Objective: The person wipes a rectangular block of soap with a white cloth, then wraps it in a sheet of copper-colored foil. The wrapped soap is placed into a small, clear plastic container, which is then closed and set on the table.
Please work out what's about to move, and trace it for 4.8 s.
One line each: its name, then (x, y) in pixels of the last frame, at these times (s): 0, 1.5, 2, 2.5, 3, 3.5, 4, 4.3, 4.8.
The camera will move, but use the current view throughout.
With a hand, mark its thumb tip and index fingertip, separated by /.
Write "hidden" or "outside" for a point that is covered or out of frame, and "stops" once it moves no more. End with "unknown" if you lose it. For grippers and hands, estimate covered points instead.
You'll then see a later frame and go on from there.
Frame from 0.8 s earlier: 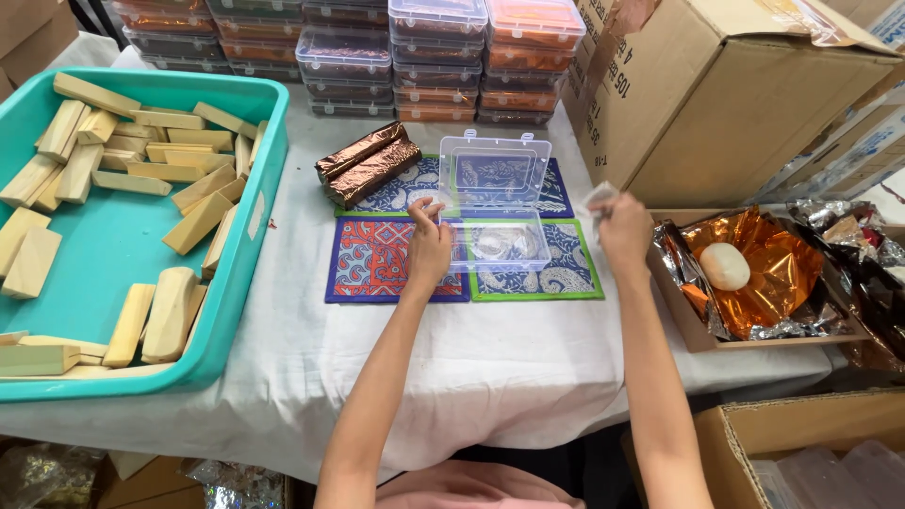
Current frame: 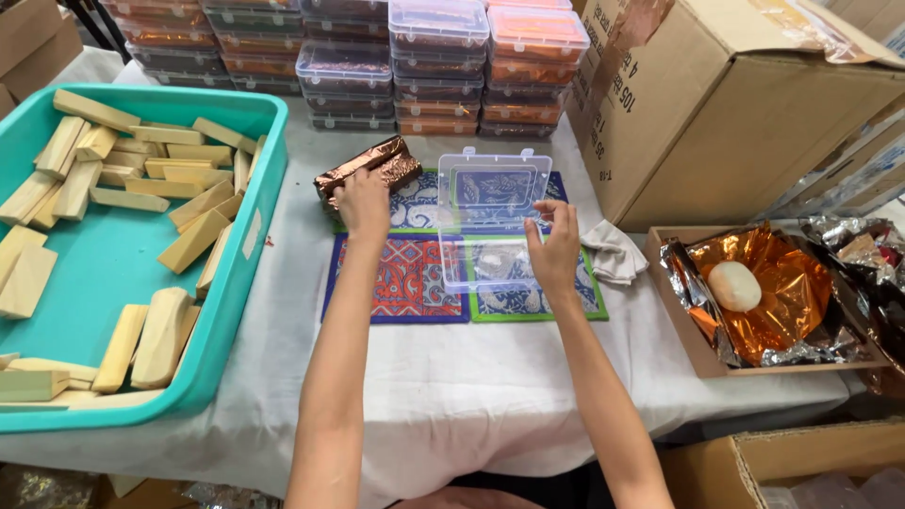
copper foil-wrapped soap bar: (385, 178) (489, 202) (504, 203) (495, 230) (499, 255) (505, 264) stops
left hand: (385, 189)/(374, 183) (486, 222)/(448, 206) (494, 230)/(488, 202) (482, 217)/(465, 191) (470, 234)/(448, 212) (502, 265)/(496, 257) stops
right hand: (527, 220)/(538, 207) (530, 220)/(505, 213) (523, 221)/(526, 224) (520, 231)/(520, 223) (519, 243)/(518, 240) (516, 252)/(513, 251) (538, 233)/(529, 227) (552, 258)/(536, 246) (548, 257)/(530, 238)

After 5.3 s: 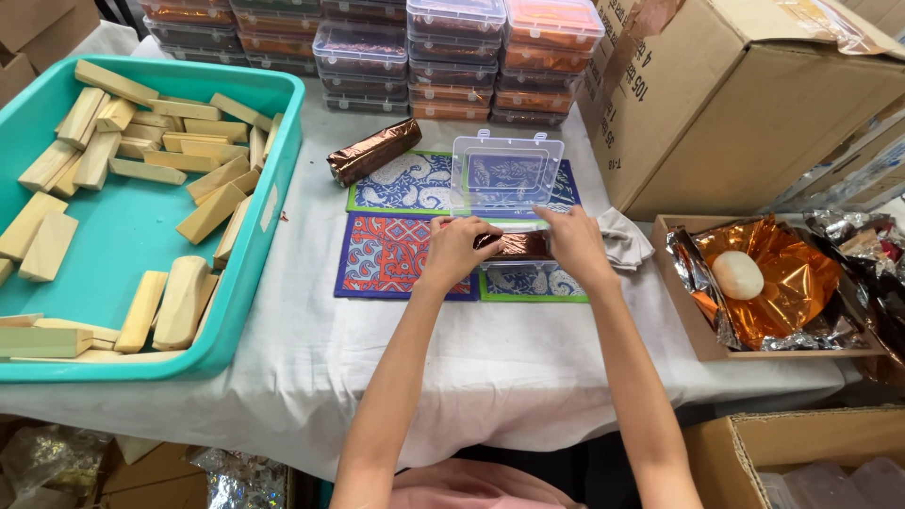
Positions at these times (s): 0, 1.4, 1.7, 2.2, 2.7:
left hand: (502, 245)/(498, 237) (470, 258)/(456, 205) (465, 227)/(436, 188) (421, 170)/(408, 150) (374, 164)/(357, 144)
right hand: (555, 230)/(535, 210) (510, 233)/(506, 231) (510, 234)/(505, 229) (508, 229)/(506, 225) (508, 221)/(506, 211)

